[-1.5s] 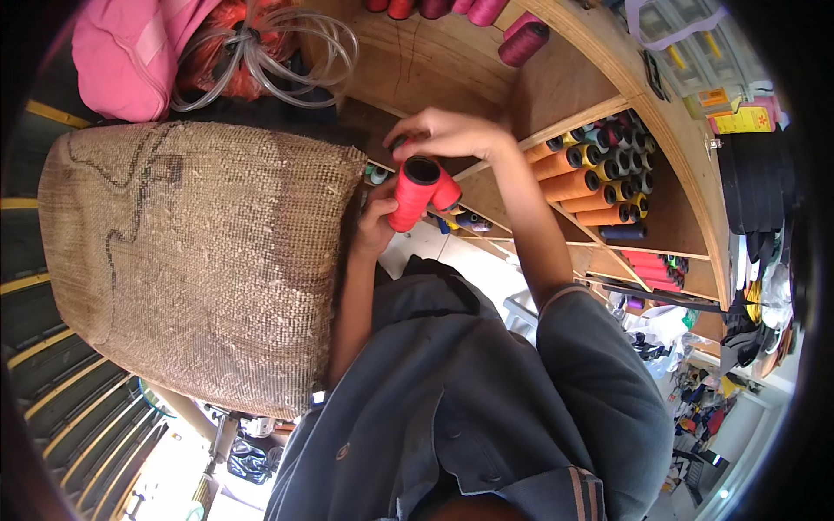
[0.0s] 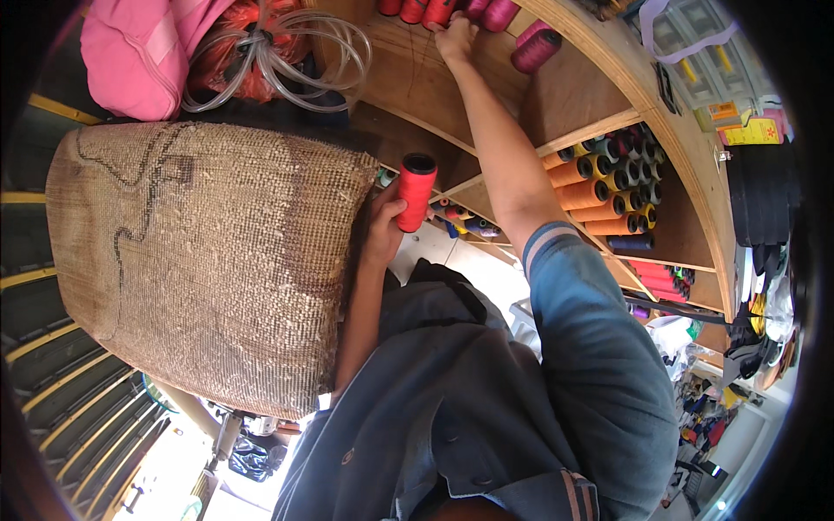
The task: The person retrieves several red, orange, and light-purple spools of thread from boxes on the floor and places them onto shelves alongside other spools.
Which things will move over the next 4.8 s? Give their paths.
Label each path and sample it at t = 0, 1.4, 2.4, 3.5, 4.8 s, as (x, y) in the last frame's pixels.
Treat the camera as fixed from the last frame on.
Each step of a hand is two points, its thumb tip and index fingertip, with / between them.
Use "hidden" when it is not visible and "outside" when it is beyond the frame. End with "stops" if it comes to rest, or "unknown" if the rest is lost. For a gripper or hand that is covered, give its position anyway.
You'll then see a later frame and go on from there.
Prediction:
red thread spool: (413, 193) (461, 32) (481, 29) hidden hidden
red thread spool: hidden hidden hidden (575, 495) (559, 479)
left hand: (402, 203)/(419, 174) (371, 182)/(400, 162) (422, 194)/(461, 176) (539, 462)/(554, 458) (533, 439)/(538, 439)
right hand: (429, 26)/(449, 21) (452, 18)/(488, 0) (430, 224)/(443, 188) (556, 464)/(560, 437) (552, 470)/(552, 470)

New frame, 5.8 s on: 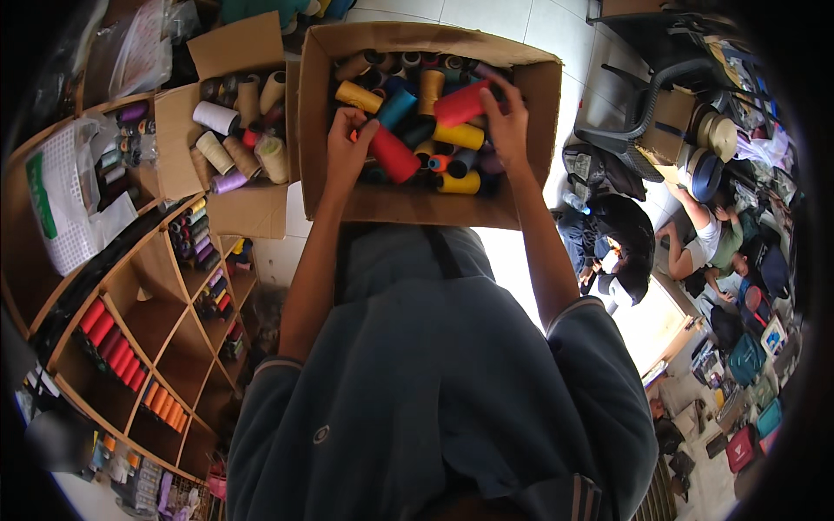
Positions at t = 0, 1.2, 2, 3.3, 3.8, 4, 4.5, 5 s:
red thread spool: (391, 152) (340, 199) (327, 230) (283, 283) (248, 371) (252, 396) (252, 411) (236, 427)
red thread spool: (463, 104) (352, 169) (333, 206) (259, 271) (231, 374) (234, 402) (232, 420) (218, 439)
red thread spool: hidden hidden hidden (361, 141) (246, 312) (239, 340) (226, 355) (213, 385)
left hand: (376, 126)/(365, 117) (340, 171)/(344, 145) (329, 193)/(332, 162) (271, 240)/(266, 203) (235, 335)/(224, 311) (238, 367)/(227, 343) (250, 393)/(237, 375) (242, 418)/(228, 401)
right hand: (477, 94)/(489, 78) (414, 71)/(424, 60) (438, 70)/(437, 62) (355, 116)/(353, 89) (225, 317)/(217, 302) (224, 348)/(218, 336) (215, 363)/(221, 356) (203, 391)/(211, 389)

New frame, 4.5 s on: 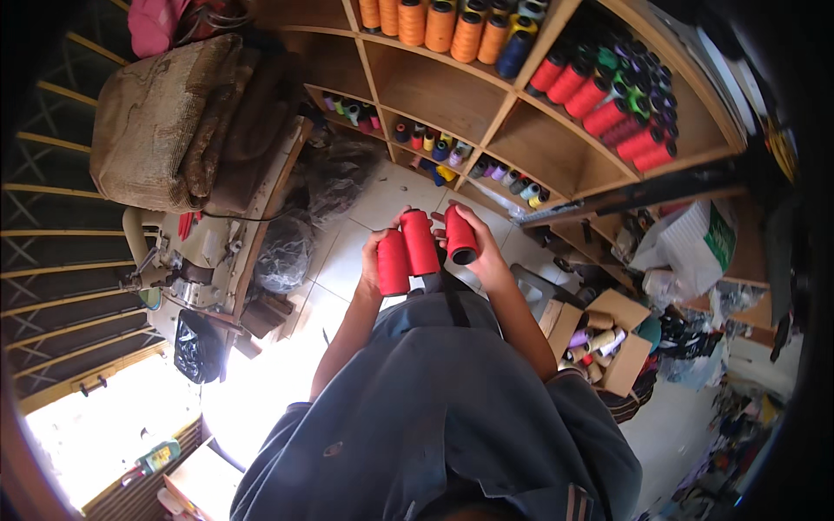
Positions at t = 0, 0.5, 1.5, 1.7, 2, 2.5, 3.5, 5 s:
red thread spool: (392, 263) (351, 190) (303, 110) (301, 106) (301, 106) (295, 91) outside hidden
red thread spool: (418, 242) (372, 164) (316, 90) (314, 85) (314, 85) (309, 66) (349, 33) outside
red thread spool: (460, 234) (415, 156) outside outside outside hidden hidden hidden
left hand: (386, 231)/(411, 210) (325, 159)/(356, 138) (289, 85)/(311, 77) (290, 81)/(315, 75) (288, 81)/(313, 74) (283, 65)/(305, 55) outside outside
right hand: (461, 209)/(449, 205) (412, 125)/(393, 127) outside outside outside (306, 45)/(322, 36) (345, 34)/(368, 24) outside

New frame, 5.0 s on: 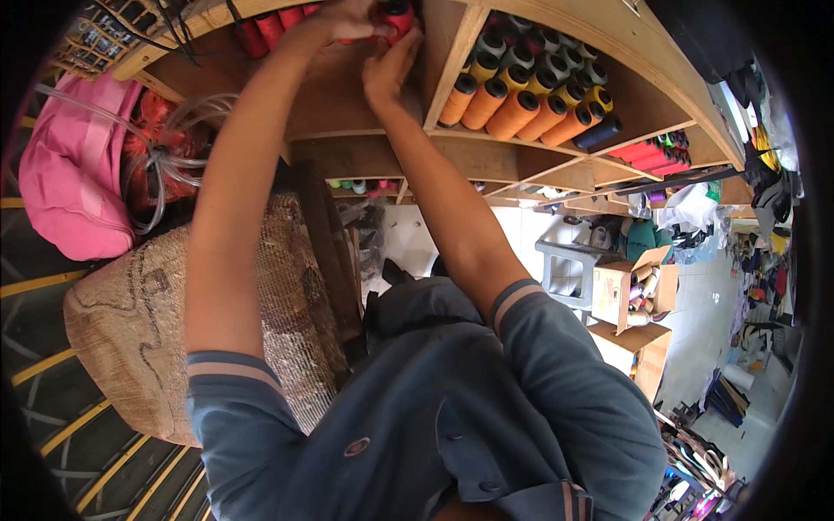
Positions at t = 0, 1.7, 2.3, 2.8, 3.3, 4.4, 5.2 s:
left hand: (383, 24)/(379, 3) (376, 19)/outside (369, 32)/outside (412, 177)/(391, 148) (617, 292)/(603, 263) (642, 311)/(654, 307) (625, 293)/(626, 287)
right hand: (379, 44)/(411, 21) (358, 80)/(399, 43) (356, 84)/(386, 54) (403, 175)/(397, 156) (611, 282)/(607, 259) (639, 407)/(636, 385) (631, 401)/(622, 386)

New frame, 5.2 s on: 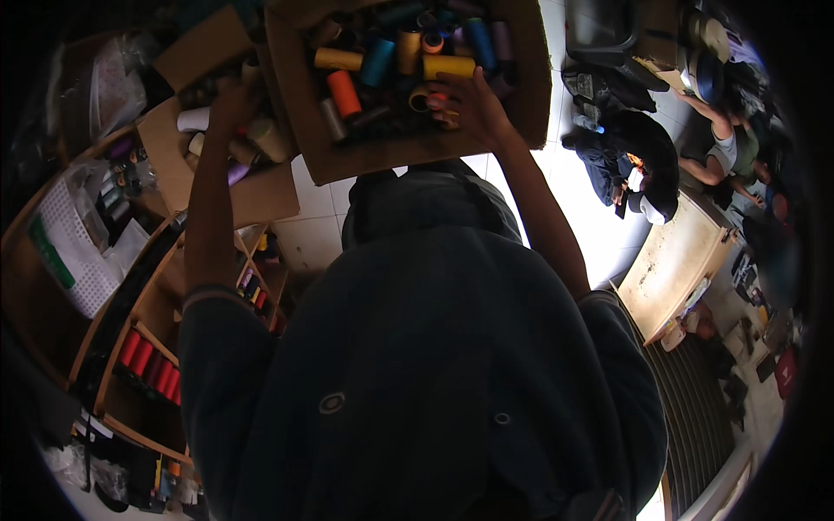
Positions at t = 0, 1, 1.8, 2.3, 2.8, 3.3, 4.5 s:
large yellow thread spool: (448, 66) (448, 66) (448, 66) (448, 66) (448, 85) hidden hidden
yellow thread spool: hidden (458, 119) (438, 124) (391, 118) stops
teal thread spool: (378, 61) (378, 61) (378, 61) (378, 61) (382, 63) (389, 102) hidden
golden-brown thread spool: (408, 52) (408, 52) (408, 52) (408, 52) (408, 52) (408, 46) (427, 105)
left hand: (258, 100)/(253, 87) (251, 100)/(240, 88) (253, 106)/(239, 103) (273, 89)/(263, 80) (388, 81)/(380, 44) (376, 87)/(380, 64) (343, 94)/(330, 95)
right hand: (480, 67)/(439, 77) (465, 116)/(469, 89) (438, 121)/(451, 116) (464, 114)/(467, 104) (459, 106)/(460, 79) (410, 59)/(401, 42) (397, 62)/(398, 52)

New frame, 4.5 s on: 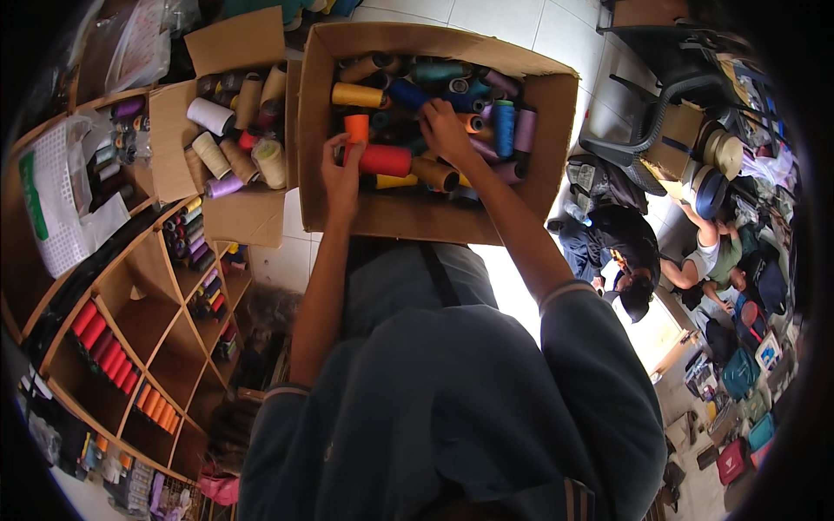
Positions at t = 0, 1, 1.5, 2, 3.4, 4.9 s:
red thread spool: (383, 160) (372, 190) (373, 186) (370, 186) (377, 206) (363, 191)
maroon thread spool: hidden hidden hidden hidden (414, 182) (361, 149)
left hand: (360, 142)/(347, 137) (366, 156)/(364, 155) (368, 152)/(366, 152) (367, 152)/(365, 151) (405, 192)/(418, 172) (371, 156)/(366, 139)
right hand: (421, 122)/(425, 111) (474, 90)/(471, 83) (477, 95)/(474, 89) (480, 99)/(484, 100) (489, 104)/(475, 89) (381, 184)/(384, 151)

